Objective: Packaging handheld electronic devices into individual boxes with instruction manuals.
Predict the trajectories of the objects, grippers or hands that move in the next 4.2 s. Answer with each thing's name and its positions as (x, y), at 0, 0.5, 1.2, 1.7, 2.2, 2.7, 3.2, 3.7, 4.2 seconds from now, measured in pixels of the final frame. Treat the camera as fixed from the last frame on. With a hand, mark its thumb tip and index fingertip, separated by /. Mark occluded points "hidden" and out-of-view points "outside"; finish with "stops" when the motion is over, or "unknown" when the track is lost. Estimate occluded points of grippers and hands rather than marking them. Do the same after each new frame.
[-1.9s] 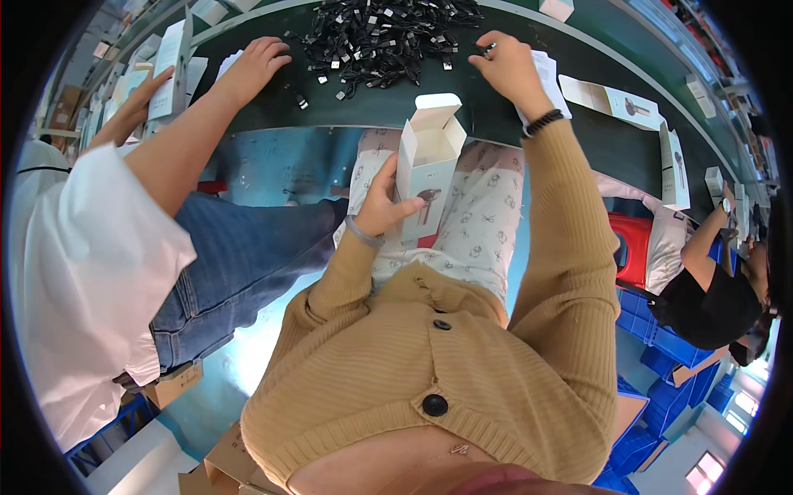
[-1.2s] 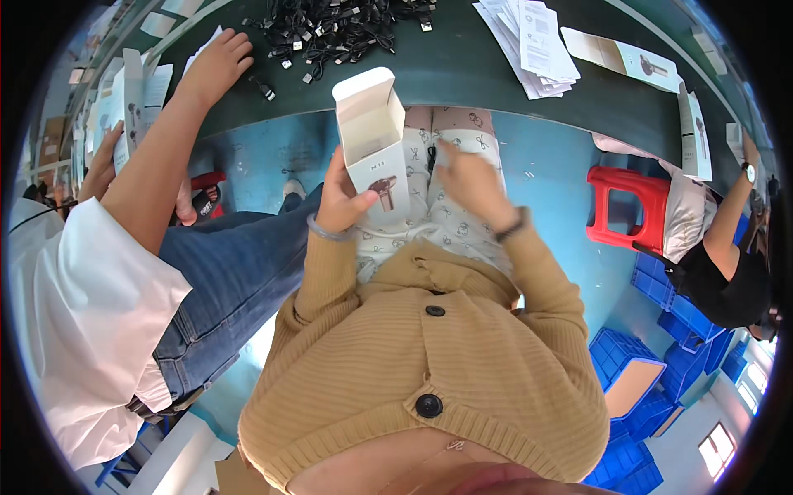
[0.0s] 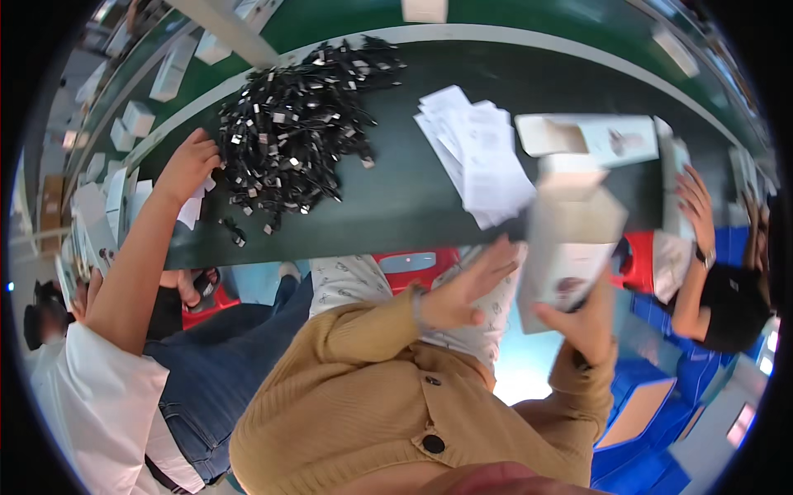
pale blue product box: (567, 245) (645, 159) (641, 120) stops
pale blue product box: hidden hidden hidden (132, 268) (128, 204) (302, 313) (449, 303) (478, 273) (503, 262)
bundled black USB cable: hidden hidden (629, 208) (577, 181) (595, 190) (557, 208) (625, 246) (692, 294) (611, 318)
white instruction leaflet: hidden hidden hidden hidden hidden (491, 170) (476, 159) (627, 321) (567, 370)
left hand: (491, 327)/(507, 254) (244, 139)/(246, 140) (461, 308)/(458, 283) (164, 227)/(141, 216) (159, 198)/(129, 203) (289, 291)/(250, 273) (446, 349)/(450, 294) (498, 349)/(467, 285) (519, 345)/(499, 279)
right hand: (538, 297)/(585, 236) (659, 185)/(662, 155) (596, 213)/(615, 153) (559, 171)/(555, 151) (578, 181)/(579, 161) (551, 213)/(557, 191) (473, 190)/(477, 177) (664, 273)/(659, 267) (566, 338)/(570, 308)

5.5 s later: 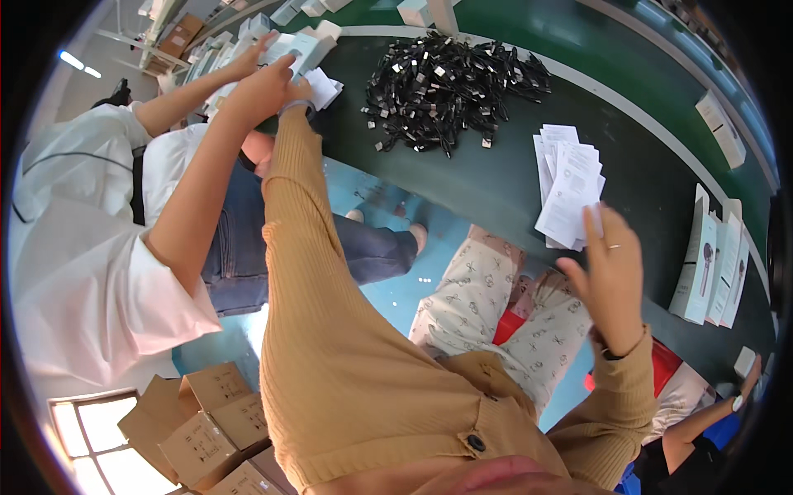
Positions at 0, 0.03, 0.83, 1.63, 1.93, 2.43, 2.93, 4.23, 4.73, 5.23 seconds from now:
pale blue product box: hidden hidden (323, 43) (530, 298) (541, 289) (500, 249) (495, 237) (727, 302) stops
bundled black USB cable: hidden hidden hidden hidden hidden (523, 128) (557, 126) hidden hidden hidden
white instruction leaflet: (570, 196) (570, 196) (621, 202) (628, 315) (585, 310) (523, 236) hidden hidden hidden hidden
left hand: (336, 66)/(312, 52) (336, 65)/(313, 51) (325, 61)/(302, 42) (493, 303)/(518, 270) (498, 306)/(513, 264) (472, 283)/(473, 244) (466, 280)/(471, 242) (453, 42)/(456, 27) (657, 260)/(673, 276) (525, 118)/(540, 114)
right hand: (598, 261)/(623, 219) (581, 262)/(603, 219) (642, 229)/(643, 219) (676, 345)/(681, 328) (628, 322)/(629, 308) (521, 134)/(537, 128) (585, 144)/(585, 140) (730, 301)/(748, 291) (658, 354)/(671, 345) (649, 307)/(677, 290)

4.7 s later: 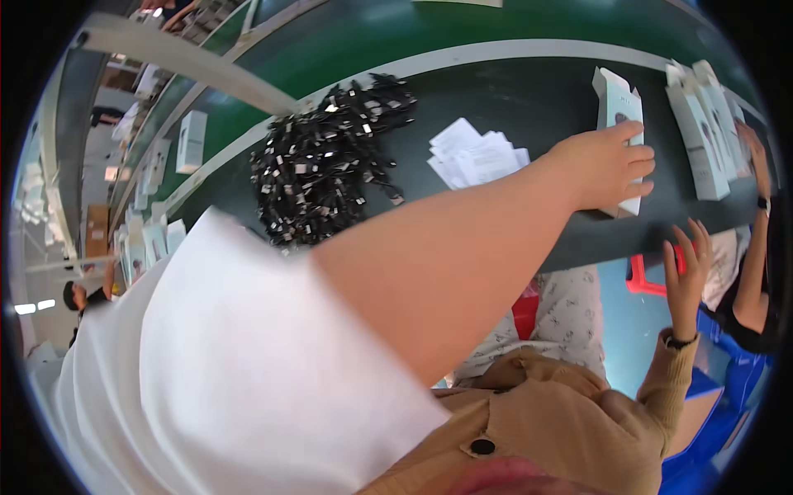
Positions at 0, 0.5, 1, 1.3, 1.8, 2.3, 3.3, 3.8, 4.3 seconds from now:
pale blue product box: hidden hidden (412, 314) (453, 301) (477, 281) (502, 290) (476, 276) (636, 167) (724, 162)
white instruction leaflet: hidden (505, 208) (505, 208) (492, 188) (565, 221) (502, 355) hidden hidden hidden
left hand: (618, 176)/(644, 177) (377, 206)/(389, 184) (427, 368)/(423, 301) (478, 345)/(461, 299) (506, 347)/(474, 290) (509, 365)/(488, 298) (506, 344)/(467, 286) (496, 336)/(419, 263) (218, 241)/(217, 228)
right hand: (673, 244)/(681, 228) (640, 229)/(658, 197) (518, 235)/(520, 210) (521, 199)/(521, 198) (632, 210)/(629, 183) (529, 321)/(512, 302) (536, 334)/(508, 325) (614, 171)/(640, 97) (701, 117)/(715, 97)

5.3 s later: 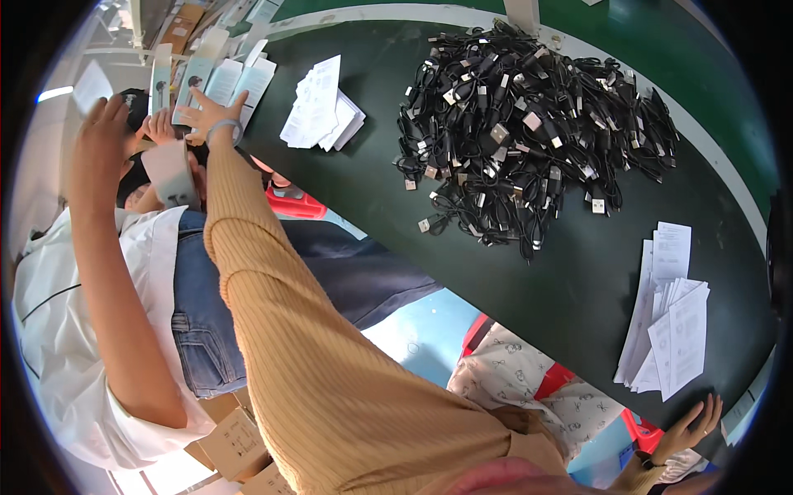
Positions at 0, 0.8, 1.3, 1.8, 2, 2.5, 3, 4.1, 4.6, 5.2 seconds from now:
pale blue product box: (196, 84) (204, 92) (242, 56) (245, 33) (261, 49) (467, 293) (496, 406) (599, 400) (493, 387) (474, 348)
white instruction leaflet: (684, 340) (684, 340) (684, 340) (684, 340) (684, 340) (688, 336) (688, 345) (585, 422) (509, 405) (482, 372)
left hand: (246, 91)/(190, 90) (248, 119)/(223, 100) (281, 77)/(253, 61) (267, 60)/(222, 52) (306, 63)/(259, 48) (449, 298)/(429, 234) (475, 419)/(505, 358) (549, 452)/(587, 389) (507, 431)/(520, 403) (490, 403)/(487, 363)
right hand: (705, 407)/(713, 397) (705, 403)/(712, 394) (704, 402)/(712, 393) (702, 399)/(709, 391) (704, 387)/(711, 380) (677, 363)/(682, 349) (675, 362)/(675, 357) outside (571, 354)/(574, 335) (558, 234)/(561, 229)

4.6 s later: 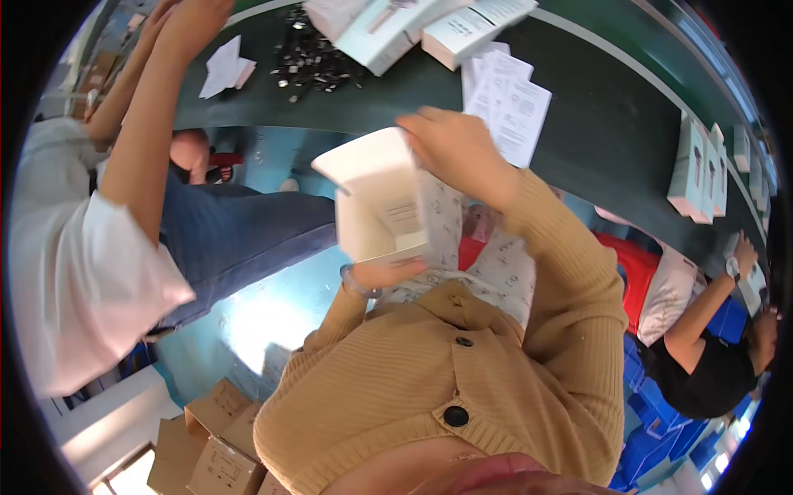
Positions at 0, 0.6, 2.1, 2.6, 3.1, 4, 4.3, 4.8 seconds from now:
pale blue product box: (378, 204) (360, 183) (671, 159) stops
pale blue product box: (477, 27) (477, 27) (477, 27) (543, 24) (676, 99) (588, 138) (482, 187) (427, 194)
bundled black USB cable: hidden hidden hidden hidden hidden (398, 186) (459, 234) (411, 217)
white instruction leaflet: (401, 218) (366, 198) hidden hidden hidden hidden hidden hidden
left hand: (424, 268)/(419, 228) (393, 241)/(375, 205) (434, 173)/(427, 113) (328, 86)/(309, 72) (376, 51)/(366, 44) (361, 160)/(380, 163) (436, 202)/(446, 200) (420, 247)/(418, 235)
right hand: (421, 136)/(414, 121) (375, 70)/(380, 71) (603, 62)/(600, 27) (559, 44)/(532, 19) (677, 140)/(683, 103) (596, 179)/(573, 144) (495, 252)/(469, 217) (446, 259)/(429, 235)

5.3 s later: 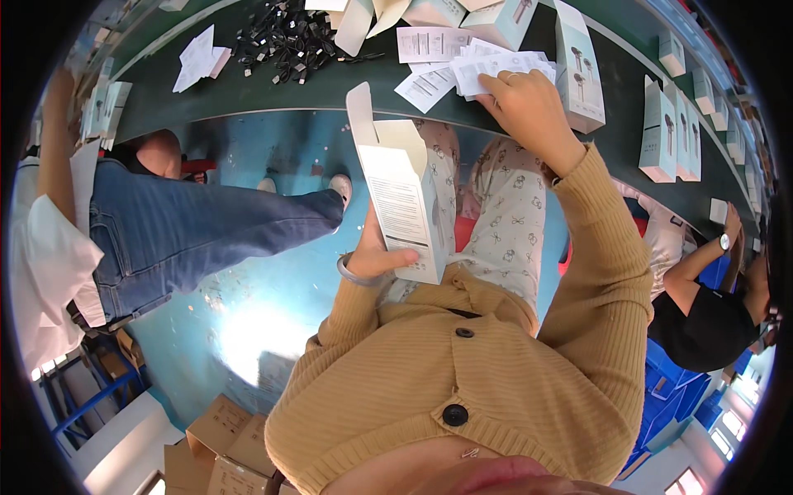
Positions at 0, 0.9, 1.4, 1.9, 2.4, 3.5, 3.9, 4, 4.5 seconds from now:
pale blue product box: (399, 196) (479, 210) (485, 197) (534, 181) (650, 133) (673, 132) stops
white product box with several device pictures: (579, 69) (579, 69) (579, 69) (579, 69) (579, 69) (609, 84) (370, 162) (394, 180) (430, 176)
bundled black USB cable: (482, 183) (617, 153) (582, 174) hidden hidden hidden hidden hidden hidden
white instruction leaflet: (498, 72) (538, 154) (500, 199) hidden hidden hidden hidden hidden hidden
left hand: (415, 255)/(396, 177) (452, 267)/(457, 197) (461, 260)/(462, 186) (515, 263)/(498, 173) (309, 76)/(277, 53) (439, 136)/(438, 75) (417, 238)/(385, 111) (422, 244)/(396, 137) (434, 237)/(425, 155)
right hand: (487, 97)/(493, 87) (580, 138)/(580, 125) (537, 215)/(545, 139) (526, 237)/(574, 165) (651, 118)/(670, 100) (676, 172)/(667, 140) (516, 141)/(516, 118) (516, 110)/(514, 83) (540, 88)/(535, 76)

